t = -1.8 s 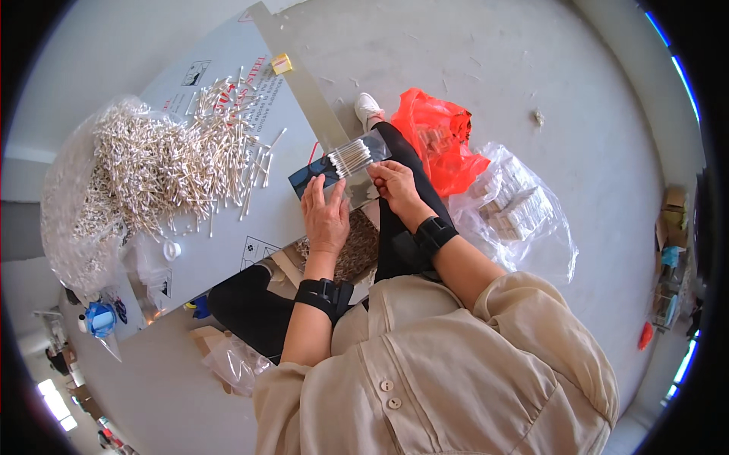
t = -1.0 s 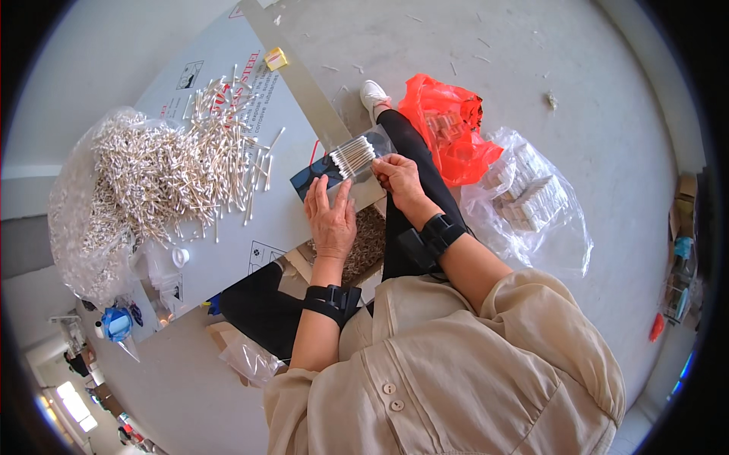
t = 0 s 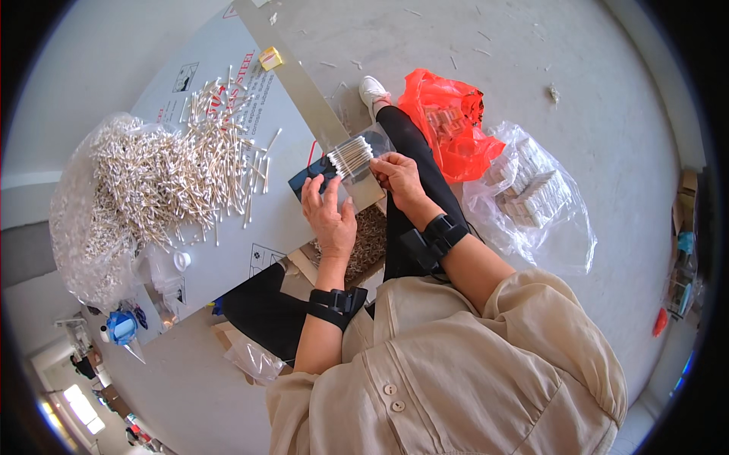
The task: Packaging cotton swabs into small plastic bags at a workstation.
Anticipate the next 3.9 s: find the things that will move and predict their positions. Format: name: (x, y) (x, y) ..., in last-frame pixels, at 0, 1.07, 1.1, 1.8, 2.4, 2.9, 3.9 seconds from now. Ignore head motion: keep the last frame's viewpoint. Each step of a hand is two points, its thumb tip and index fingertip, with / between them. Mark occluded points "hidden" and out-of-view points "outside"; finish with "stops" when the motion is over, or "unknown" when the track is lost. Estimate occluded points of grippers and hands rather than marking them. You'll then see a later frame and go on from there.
left hand: (350, 200)/(336, 175) (355, 184)/(320, 157) (355, 184)/(321, 157) (352, 185)/(323, 153) (355, 188)/(349, 179) (354, 186)/(348, 177) (325, 190)/(319, 183)
right hand: (371, 158)/(375, 165) (378, 136)/(375, 146) (378, 136)/(374, 146) (382, 133)/(378, 145) stops

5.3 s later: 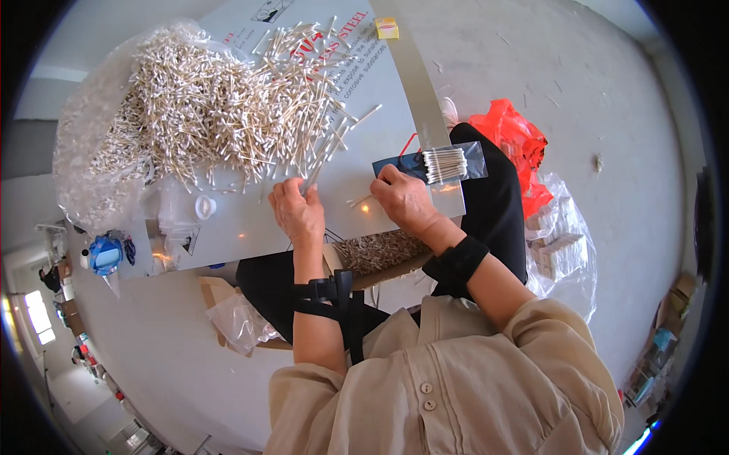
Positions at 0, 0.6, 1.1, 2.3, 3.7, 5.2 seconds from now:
bunch of cotton swabs: hidden hidden hidden (363, 183) (366, 186) (379, 183)
left hand: (310, 190)/(304, 184) (342, 163)/(336, 161) (342, 162)/(341, 165) (360, 155)/(354, 155) (365, 184)/(342, 163) (334, 166)/(333, 163)
right hand: (381, 194)/(379, 190) (390, 200)/(391, 199) (389, 202)/(390, 199) (388, 206)/(390, 202) (390, 173)/(386, 152) (397, 168)/(393, 152)

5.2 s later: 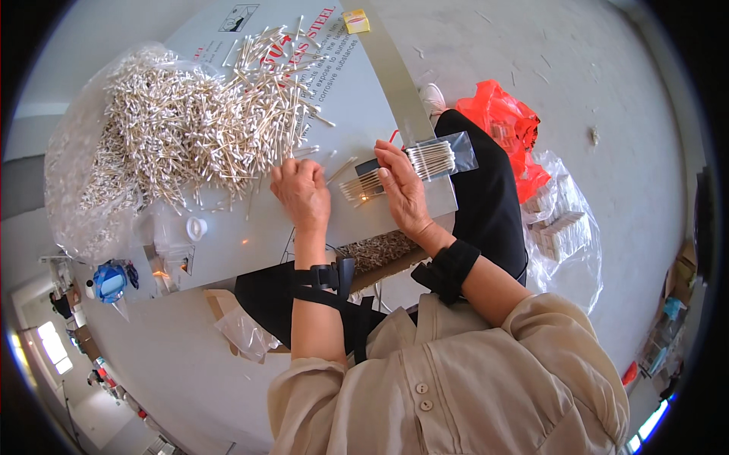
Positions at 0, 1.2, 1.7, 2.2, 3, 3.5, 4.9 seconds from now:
left hand: (318, 172)/(317, 170) (329, 152)/(326, 151) (303, 171)/(302, 162) (301, 163)/(296, 164) (299, 189)/(292, 180) (325, 177)/(321, 173) (338, 175)/(324, 155)

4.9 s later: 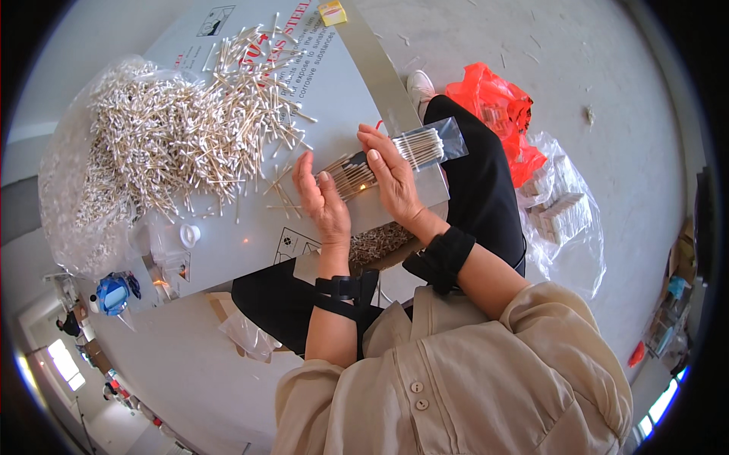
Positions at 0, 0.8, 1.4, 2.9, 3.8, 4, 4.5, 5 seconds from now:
bunch of cotton swabs: (349, 176) (358, 171) (353, 174) (352, 171) (355, 168) (355, 168) (361, 165) (362, 165)
left hand: (324, 171)/(309, 152) (364, 183)/(336, 155) (348, 182)/(309, 158) (308, 173)/(296, 149) (300, 176)/(297, 156) (345, 180)/(317, 151) unknown
right hand: (370, 152)/(360, 136) (374, 146)/(361, 131) (372, 145)/(360, 130) (383, 140)/(370, 125) (373, 222)/(378, 219) (386, 209)/(389, 204) (386, 173)/(386, 169) (385, 168)/(386, 164)

